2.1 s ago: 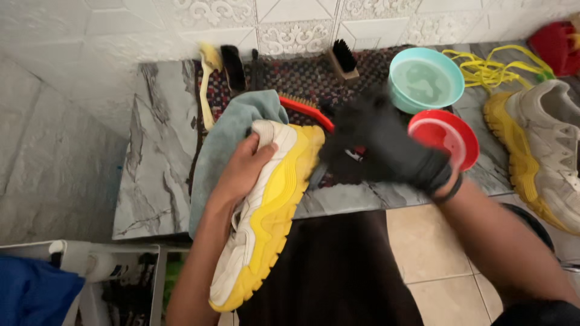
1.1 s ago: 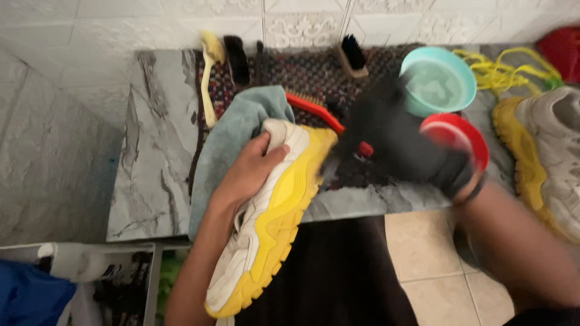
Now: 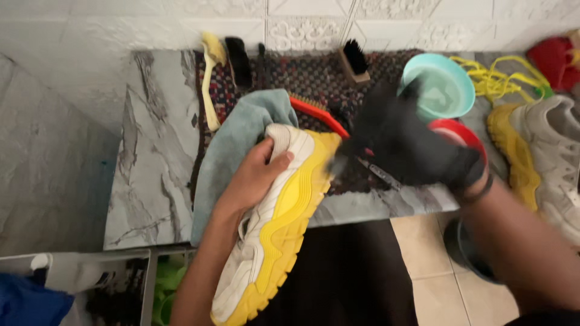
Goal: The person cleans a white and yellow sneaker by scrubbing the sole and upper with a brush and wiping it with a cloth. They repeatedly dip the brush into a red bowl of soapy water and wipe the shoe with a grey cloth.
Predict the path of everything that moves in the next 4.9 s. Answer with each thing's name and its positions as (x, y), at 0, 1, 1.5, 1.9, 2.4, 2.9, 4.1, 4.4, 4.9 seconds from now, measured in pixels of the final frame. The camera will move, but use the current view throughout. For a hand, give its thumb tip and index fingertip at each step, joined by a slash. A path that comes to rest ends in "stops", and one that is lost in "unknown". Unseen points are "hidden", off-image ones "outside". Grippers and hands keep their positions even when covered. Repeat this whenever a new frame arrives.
white and yellow sneaker: (272, 222) (281, 223) (206, 249) (245, 238) (276, 237) (296, 231) (273, 245) (234, 252) (302, 220)
grey cloth: (234, 140) (234, 140) (247, 158) (304, 241) (358, 231) (353, 218) (312, 158) (277, 181) (231, 161)
thin black scrubbing brush: (343, 158) (357, 104) (372, 120) stops
left hand: (298, 155)/(295, 159) (270, 175)/(266, 168) (177, 249)/(156, 246) (283, 263)/(272, 251) (300, 269)/(283, 247) (329, 259)/(320, 248) (286, 260)/(273, 258) (224, 274)/(190, 250) (283, 165)/(276, 144)
right hand: (350, 161)/(342, 155) (358, 117)/(361, 106) (274, 162)/(277, 150) (295, 236)/(309, 195) (374, 231)/(379, 197) (361, 240)/(357, 201) (325, 101)/(336, 71) (316, 181)/(304, 153) (391, 193)/(390, 171)

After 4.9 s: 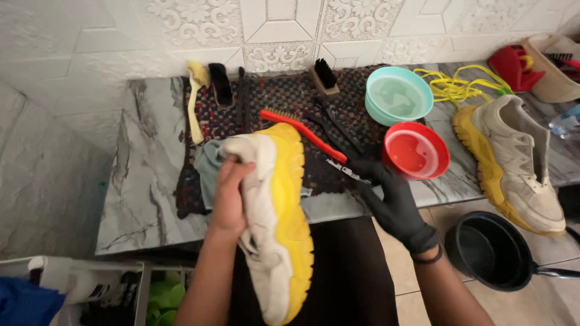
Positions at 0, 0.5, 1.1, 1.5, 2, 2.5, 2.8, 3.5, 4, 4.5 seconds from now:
white and yellow sneaker: (275, 217) (271, 213) (264, 213) (263, 213) (267, 210) (272, 215) (285, 218) (291, 219) (298, 217) (296, 215)
thin black scrubbing brush: (338, 125) (338, 125) (338, 125) (338, 125) (329, 106) (421, 105) (441, 123) (397, 211) (352, 172) (364, 154)
left hand: (254, 168)/(251, 151) (249, 172)/(250, 150) (242, 172)/(250, 156) (240, 173)/(251, 157) (261, 159)/(260, 163) (259, 171)/(262, 162) (277, 184)/(277, 170) (290, 186)/(289, 175) (303, 195)/(301, 189) (298, 185)/(299, 168)
right hand: (357, 190)/(354, 171) (367, 264)/(362, 286) (404, 234)/(401, 225) (396, 254)/(380, 245) (325, 116)/(327, 104) (432, 117)/(418, 108) (454, 139)/(442, 124) (400, 223)/(390, 210) (347, 183)/(348, 178) (366, 158)/(364, 156)

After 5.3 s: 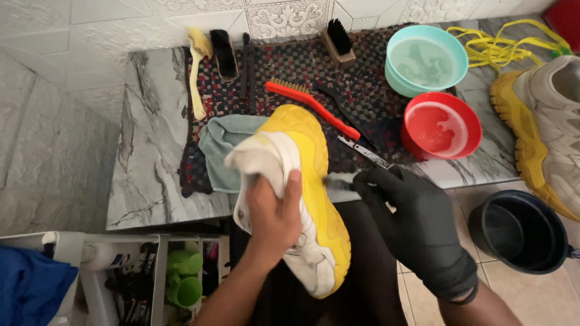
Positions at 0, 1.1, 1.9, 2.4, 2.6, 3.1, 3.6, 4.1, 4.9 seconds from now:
white and yellow sneaker: (301, 197) (298, 204) (299, 207) (297, 211) (295, 210) (299, 206) stops
thin black scrubbing brush: (358, 186) (365, 166) (350, 153) (346, 164) (335, 182) (341, 175) (340, 179) (332, 198) (340, 213)
left hand: (295, 179)/(290, 161) (298, 172)/(296, 153) (323, 160)/(331, 146) (321, 155)/(320, 164) (322, 153)/(321, 163) (308, 145)/(308, 159) (303, 149)/(301, 162) (307, 155)/(301, 169) (300, 157)/(298, 169)
right hand: (362, 192)/(363, 187) (371, 174)/(364, 162) (337, 165)/(339, 167) (333, 160)/(339, 170) (319, 195)/(327, 184) (336, 167)/(342, 169) (330, 181)/(340, 175) (319, 210)/(325, 199) (332, 204)/(336, 197)

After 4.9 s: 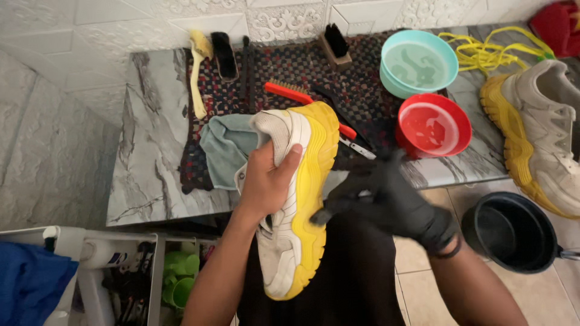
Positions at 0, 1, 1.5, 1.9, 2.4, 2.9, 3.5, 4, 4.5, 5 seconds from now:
white and yellow sneaker: (296, 197) (300, 198) (289, 194) (283, 193) (285, 193) (287, 194) (273, 190) stops
thin black scrubbing brush: (340, 203) (336, 193) (346, 186) (327, 219) (330, 193) (346, 176) (355, 183) (347, 185) (315, 188) (322, 159)
left hand: (301, 153)/(299, 165) (306, 150)/(301, 165) (284, 138)/(290, 146) (284, 136)/(289, 143) (285, 135)/(290, 145) (285, 137)/(290, 145) (255, 137)/(259, 145) (253, 132)/(263, 139) (249, 128)/(261, 139) (254, 130)/(265, 143)
right hand: (332, 197)/(336, 190) (324, 204)/(338, 198) (347, 192)/(346, 186) (322, 227)/(320, 219) (336, 197)/(336, 179) (345, 186)/(343, 177) (348, 180)/(349, 177) (347, 184)/(343, 181) (304, 190)/(303, 184) (318, 158)/(324, 158)

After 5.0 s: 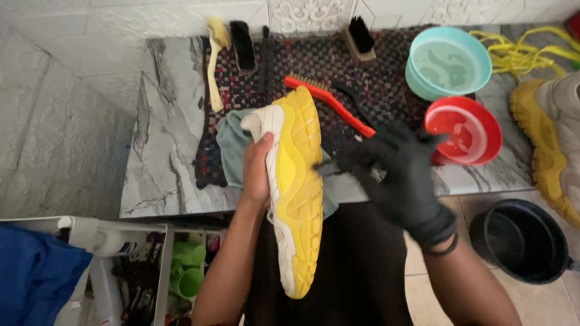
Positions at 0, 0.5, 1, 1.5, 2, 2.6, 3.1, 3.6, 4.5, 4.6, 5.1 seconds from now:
white and yellow sneaker: (293, 190) (293, 191) (294, 191) (296, 193) (283, 198) (287, 197) stops
thin black scrubbing brush: (349, 163) (343, 167) (354, 163) (351, 153) (339, 155) (341, 154) (339, 155) (334, 174) (340, 172) (353, 165) (359, 181)
left hand: (277, 128)/(287, 142) (274, 130)/(283, 143) (283, 135)/(284, 139) (293, 131)/(303, 138) (283, 143)/(301, 150) (287, 146)/(309, 147) (290, 142)/(305, 145) (282, 145)/(298, 144) stops
right hand: (345, 162)/(351, 163) (333, 190)/(334, 193) (351, 167)/(359, 167) (353, 160)/(348, 154) (339, 186)/(324, 188) (339, 158)/(331, 160) (338, 170)/(330, 165) (334, 186)/(310, 195) (337, 182)/(327, 176) (354, 174)/(348, 163) (355, 188)/(351, 176)

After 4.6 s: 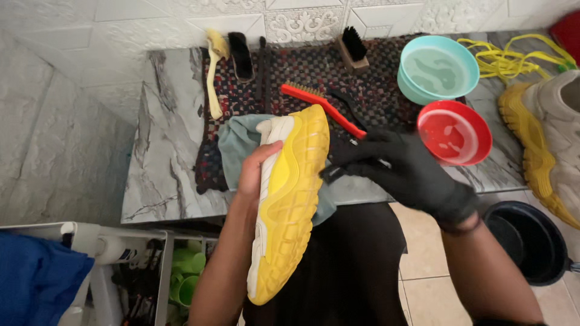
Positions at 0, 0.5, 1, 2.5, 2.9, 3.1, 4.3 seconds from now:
white and yellow sneaker: (286, 201) (288, 200) (288, 201) (282, 202) (272, 203) (272, 205) (286, 208)
thin black scrubbing brush: (349, 165) (355, 181) (348, 185) (361, 179) (335, 171) (355, 154) (360, 158)
left hand: (284, 148)/(300, 147) (283, 149)/(298, 148) (284, 152)/(298, 150) (265, 162)/(278, 155) (244, 169)/(256, 157) (248, 172)/(264, 158) (268, 166)/(283, 157)
right hand: (350, 174)/(344, 163) (352, 188)/(348, 177) (327, 194)/(324, 183) (358, 181)/(358, 177) (333, 172)/(331, 166) (355, 156)/(355, 149) (353, 160)/(352, 159)

